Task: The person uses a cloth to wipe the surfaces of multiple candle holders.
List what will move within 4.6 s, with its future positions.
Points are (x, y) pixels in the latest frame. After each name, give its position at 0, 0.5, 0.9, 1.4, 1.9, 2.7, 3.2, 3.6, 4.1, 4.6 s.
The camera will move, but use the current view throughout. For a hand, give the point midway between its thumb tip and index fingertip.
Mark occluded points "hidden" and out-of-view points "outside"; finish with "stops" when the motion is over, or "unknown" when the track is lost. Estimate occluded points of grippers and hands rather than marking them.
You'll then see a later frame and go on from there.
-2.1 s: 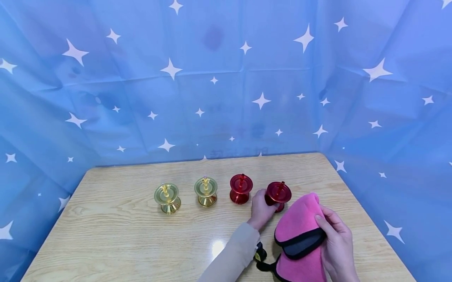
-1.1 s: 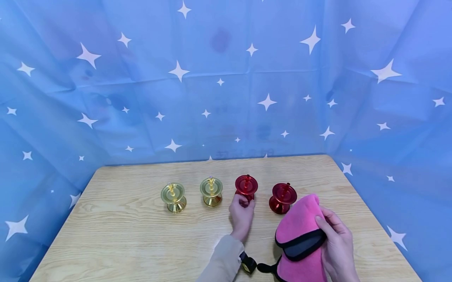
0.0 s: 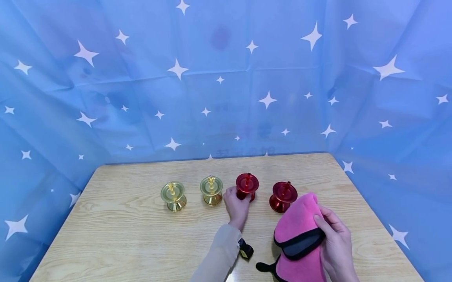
red metal candle holder: (246, 187) (248, 187) (251, 188) (255, 186) (258, 186) (264, 194) (265, 197) stops
pink cloth with black trim: (300, 238) (300, 239) (298, 238) (298, 238) (295, 236) (291, 223) (288, 225) (285, 226) (284, 224) (287, 220)
left hand: (252, 192) (255, 193) (259, 193) (263, 190) (265, 191) (267, 201) (269, 202) stops
right hand: (320, 210) (320, 210) (317, 209) (318, 209) (315, 206) (308, 186) unknown

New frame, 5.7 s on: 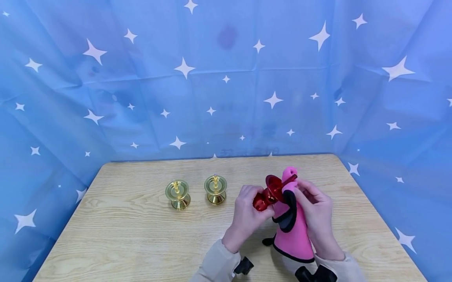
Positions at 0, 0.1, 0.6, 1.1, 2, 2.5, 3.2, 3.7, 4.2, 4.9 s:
red metal candle holder: (270, 194) (269, 194) (270, 198) (270, 196) (269, 195) (268, 196) (263, 194) (262, 192) (263, 193) (258, 190)
pink cloth with black trim: (292, 217) (291, 216) (292, 221) (290, 220) (288, 217) (286, 218) (286, 212) (282, 214) (289, 214) (298, 226)
left hand: (274, 201) (274, 200) (277, 203) (276, 202) (273, 201) (273, 201) (270, 200) (267, 197) (268, 198) (264, 193)
right hand: (299, 184) (295, 185) (290, 190) (292, 189) (297, 182) (299, 182) (291, 187) (289, 189) (288, 191) (292, 209)

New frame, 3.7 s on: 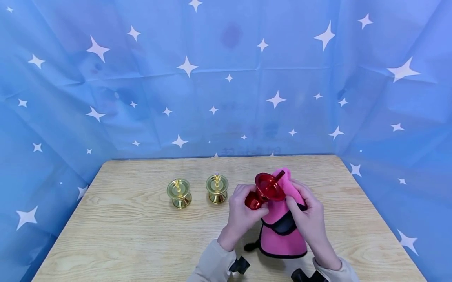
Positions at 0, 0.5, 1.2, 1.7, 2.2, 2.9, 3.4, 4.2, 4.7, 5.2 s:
red metal candle holder: (264, 192) (266, 193) (260, 190) (263, 196) (266, 196) (266, 198) (259, 193) (273, 215) (262, 206) (262, 198)
pink cloth with black trim: (284, 215) (292, 215) (301, 227) (296, 216) (299, 218) (301, 220) (302, 227) (295, 211) (300, 222) (287, 229)
left hand: (269, 197) (270, 198) (266, 193) (270, 200) (270, 199) (271, 203) (266, 200) (276, 220) (270, 212) (271, 204)
right hand: (292, 189) (291, 191) (295, 210) (295, 199) (297, 200) (299, 196) (295, 204) (299, 198) (299, 208) (279, 211)

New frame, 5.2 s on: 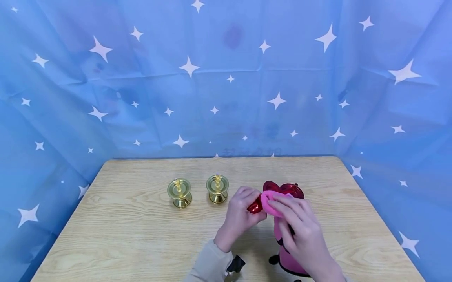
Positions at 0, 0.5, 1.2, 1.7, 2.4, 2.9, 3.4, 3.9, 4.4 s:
red metal candle holder: (263, 199) (263, 200) (257, 193) (260, 195) (259, 191) (259, 189) (261, 187) (264, 188) (265, 185)
pink cloth with black trim: (287, 230) (299, 224) (281, 228) (271, 238) (271, 237) (264, 239) stops
left hand: (271, 204) (268, 204) (266, 199) (269, 202) (269, 196) stops
right hand: (279, 211) (294, 205) (297, 204) (282, 202) (282, 207) stops

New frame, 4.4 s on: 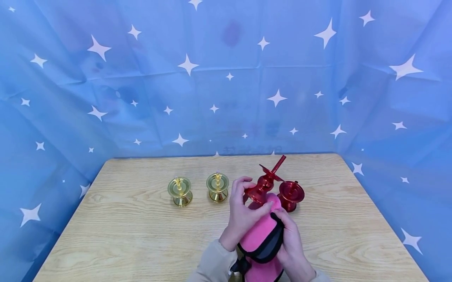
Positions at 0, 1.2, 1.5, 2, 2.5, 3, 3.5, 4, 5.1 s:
red metal candle holder: (265, 183) (264, 180) (262, 177) (263, 177) (268, 182) (260, 174) (254, 174) stops
pink cloth with black trim: (264, 238) (275, 226) (275, 222) (273, 219) (271, 214) (271, 222) (271, 218) (267, 221) (266, 224)
left hand: (270, 194) (262, 193) (260, 190) (258, 185) (259, 183) (253, 179) (250, 179) stops
right hand: (280, 207) (283, 195) (283, 196) (281, 192) (279, 183) (274, 194) (268, 195) stops

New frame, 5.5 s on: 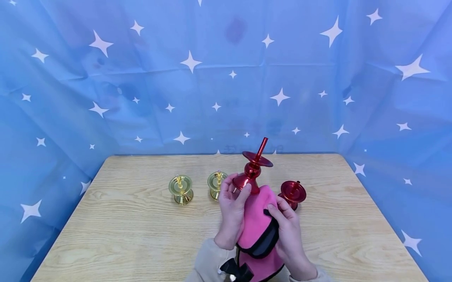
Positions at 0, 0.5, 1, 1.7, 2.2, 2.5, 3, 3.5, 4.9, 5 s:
red metal candle holder: (252, 170) (255, 173) (255, 179) (255, 181) (255, 181) (255, 181) (256, 185) (255, 188) stops
pink cloth with black trim: (260, 233) (261, 231) (264, 231) (270, 230) (279, 230) (282, 230) (285, 230) (286, 230) (283, 230) (282, 230)
left hand: (249, 179) (257, 182) (262, 186) (263, 184) (263, 185) (263, 186) (263, 189) (262, 192) (250, 201) (248, 201)
right hand: (273, 199) (276, 198) (279, 199) (288, 198) (300, 200) (304, 201) (308, 201) (310, 202) (305, 200) (305, 200)

